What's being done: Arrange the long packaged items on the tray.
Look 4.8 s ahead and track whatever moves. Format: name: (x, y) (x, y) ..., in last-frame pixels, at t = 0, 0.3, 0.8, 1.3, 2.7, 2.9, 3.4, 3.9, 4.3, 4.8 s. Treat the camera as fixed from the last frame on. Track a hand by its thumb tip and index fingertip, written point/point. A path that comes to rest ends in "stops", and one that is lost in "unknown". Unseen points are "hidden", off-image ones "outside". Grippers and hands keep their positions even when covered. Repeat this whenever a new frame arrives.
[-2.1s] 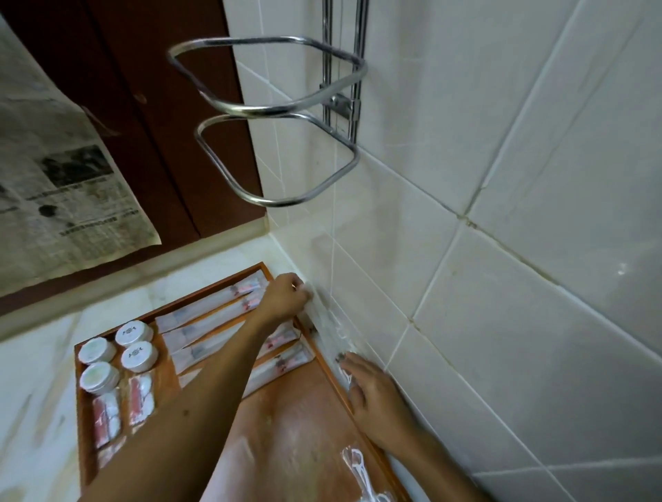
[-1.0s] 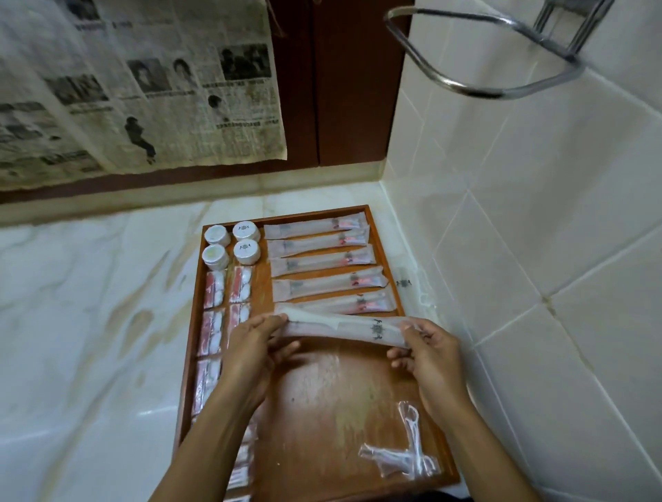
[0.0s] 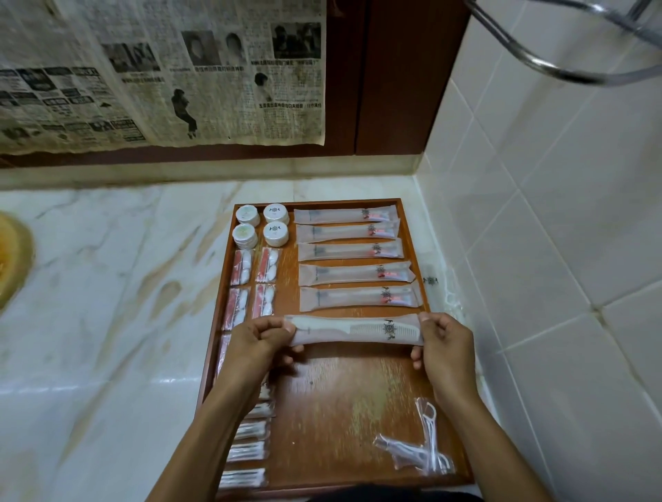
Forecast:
white comb in frosted sleeve: (354, 330) (350, 332) (349, 327) (350, 325) (360, 328) (359, 327) (364, 325) (372, 327) stops
left hand: (292, 328)/(296, 329) (285, 323)/(294, 331) (288, 329)/(293, 334) (297, 324)/(284, 309) (311, 322)/(307, 329) (312, 321)/(307, 329) (310, 315)/(300, 334) (344, 294)/(340, 307) (387, 283)/(380, 292) (417, 286)/(417, 297)
right hand: (426, 313)/(413, 317) (414, 314)/(408, 315) (410, 315)/(405, 311) (416, 314)/(404, 315) (421, 312)/(421, 315) (419, 312)/(418, 314) (435, 308)/(429, 312) (442, 319)/(440, 325) (450, 315)/(448, 312) (443, 314)/(446, 312)

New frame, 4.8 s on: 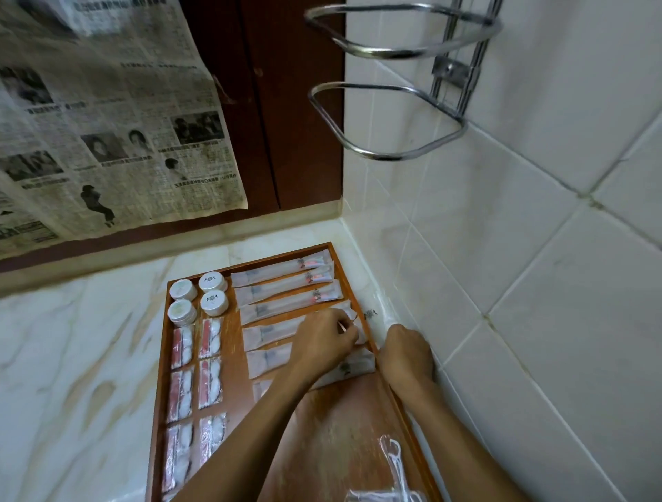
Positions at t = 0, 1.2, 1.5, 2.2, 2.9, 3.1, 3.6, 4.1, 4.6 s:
white comb in frosted sleeve: (380, 329) (317, 316) (304, 328) (307, 384) (319, 413) (322, 413) (320, 410) stops
left hand: (355, 324)/(357, 335) (329, 328)/(334, 328) (301, 328)/(314, 329) (249, 399)/(250, 398) (259, 423)/(259, 428) (267, 424)/(260, 431) (264, 421)/(259, 432) (268, 419)/(261, 427) (266, 418)/(261, 426)
right hand: (387, 344)/(391, 341) (346, 357)/(352, 360) (356, 345)/(350, 345) (364, 361)/(356, 364) (373, 376)/(371, 388) (375, 374)/(373, 386) (376, 374)/(372, 383) (376, 371)/(372, 380) (376, 373)/(372, 377)

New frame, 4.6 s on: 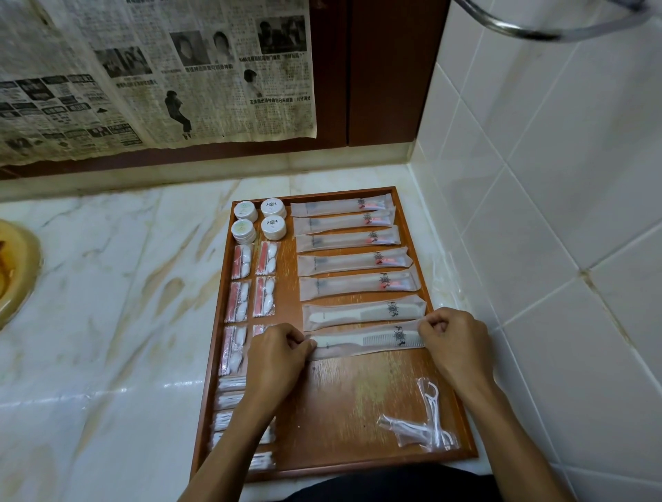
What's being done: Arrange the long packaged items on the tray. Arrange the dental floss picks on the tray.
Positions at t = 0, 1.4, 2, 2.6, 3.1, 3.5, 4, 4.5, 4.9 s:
wrapped white floss pick: (429, 409) (429, 409) (424, 405) (437, 347) (426, 347) (407, 353) (402, 354) (397, 359) (398, 365)
wrapped white floss pick: (401, 426) (401, 426) (401, 426) (412, 425) (375, 364) (363, 352) (334, 345) (348, 346) (347, 373)
left hand: (313, 338)/(307, 343) (376, 362)/(375, 363) (382, 406)/(381, 411) (401, 415)/(407, 415) (350, 369)/(371, 359) (349, 359)/(355, 356) (338, 349)/(345, 337) (337, 349)/(340, 344) (338, 367)/(335, 373)
right hand: (425, 320)/(420, 323) (427, 345)/(435, 359) (422, 396)/(435, 401) (436, 337)/(442, 352) (429, 333)/(428, 326) (414, 334)/(412, 329) (408, 336)/(406, 331) (409, 335)/(405, 336) (417, 349)/(417, 351)

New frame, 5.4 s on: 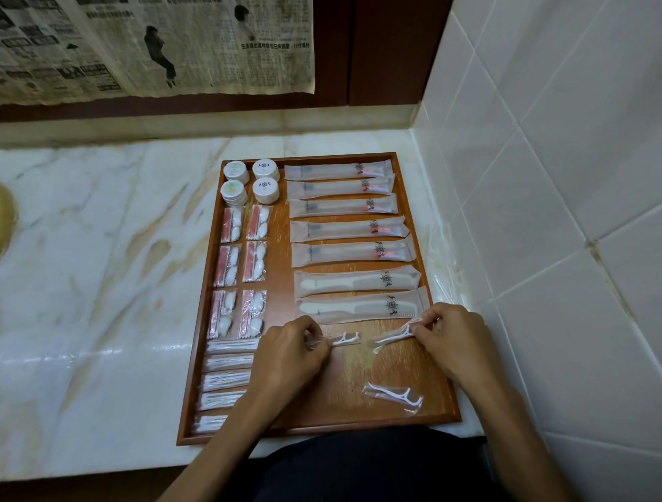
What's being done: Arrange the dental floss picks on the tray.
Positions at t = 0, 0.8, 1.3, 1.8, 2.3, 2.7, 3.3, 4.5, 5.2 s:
wrapped white floss pick: (393, 395) (393, 395) (393, 395) (393, 395) (393, 395) (393, 395) (396, 397) (381, 317) (350, 328)
wrapped white floss pick: hidden hidden hidden hidden hidden hidden hidden (456, 298) (410, 328)
left hand: (331, 334)/(322, 331) (333, 341)/(329, 348) (333, 343)/(333, 345) (335, 342)/(337, 340) (333, 343)/(338, 337) (337, 343)/(340, 335) (389, 385)/(395, 367) (368, 327)/(366, 332) (334, 330)/(338, 329)
right hand: (412, 320)/(418, 323) (411, 331)/(407, 327) (413, 327)/(412, 330) (414, 327)/(410, 328) (413, 327)/(410, 329) (412, 327)/(410, 324) (426, 320)/(423, 321) (463, 296)/(452, 310) (418, 326)/(407, 324)

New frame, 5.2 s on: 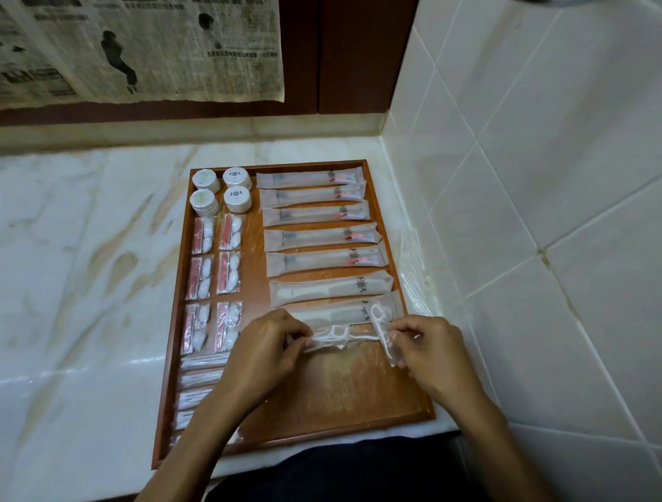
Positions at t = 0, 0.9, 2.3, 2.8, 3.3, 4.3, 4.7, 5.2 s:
wrapped white floss pick: (327, 336) (312, 381) (322, 365) (323, 361) (325, 360) (325, 360) (324, 360) (317, 365)
wrapped white floss pick: (385, 333) (388, 365) (373, 360) stops
left hand: (311, 339)/(315, 337) (299, 380)/(297, 376) (299, 380)/(298, 386) (303, 375)/(302, 379) (308, 374)/(303, 378) (309, 372)/(305, 375) (310, 376)/(309, 368) (361, 307)/(356, 306)
right hand: (392, 330)/(382, 329) (398, 370)/(391, 356) (378, 373)/(376, 369) (373, 368)/(371, 359) (372, 366)/(371, 357) (371, 365)/(372, 356) (374, 365)/(373, 356) (427, 325)/(427, 309)

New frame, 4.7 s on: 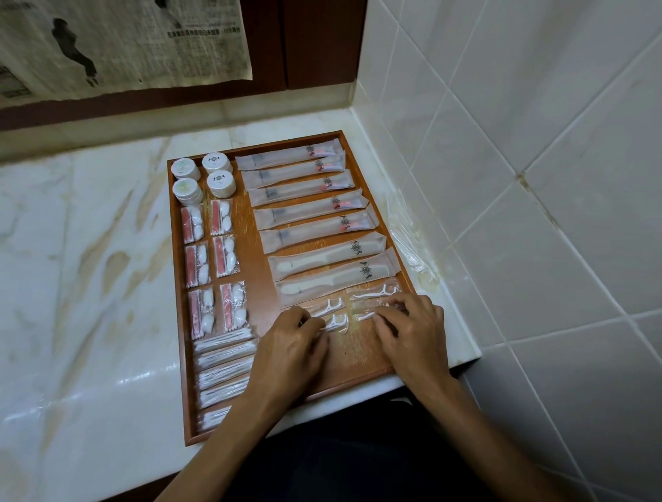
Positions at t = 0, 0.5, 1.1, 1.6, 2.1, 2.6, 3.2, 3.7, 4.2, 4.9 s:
wrapped white floss pick: hidden hidden hidden (394, 215) (400, 197) (346, 224) (285, 283) (281, 281) (311, 295) (338, 354)
wrapped white floss pick: hidden hidden (402, 238) (407, 234) (419, 224) (388, 256) (373, 278) (367, 287) (365, 290) (386, 349)
left hand: (322, 337)/(320, 330) (360, 265)/(356, 266) (390, 207)/(399, 202) (389, 205)/(396, 203) (376, 207)/(387, 201) (343, 230)/(342, 198) (283, 286)/(296, 274) (283, 278)/(297, 288) (309, 294)/(315, 304) (335, 344)/(335, 349)
right hand: (380, 319)/(378, 310) (424, 272)/(422, 258) (407, 247)/(410, 247) (408, 238)/(411, 240) (419, 229)/(417, 229) (393, 241)/(384, 256) (373, 276)/(377, 268) (374, 272)/(367, 272) (381, 277)/(378, 273) (404, 324)/(411, 328)

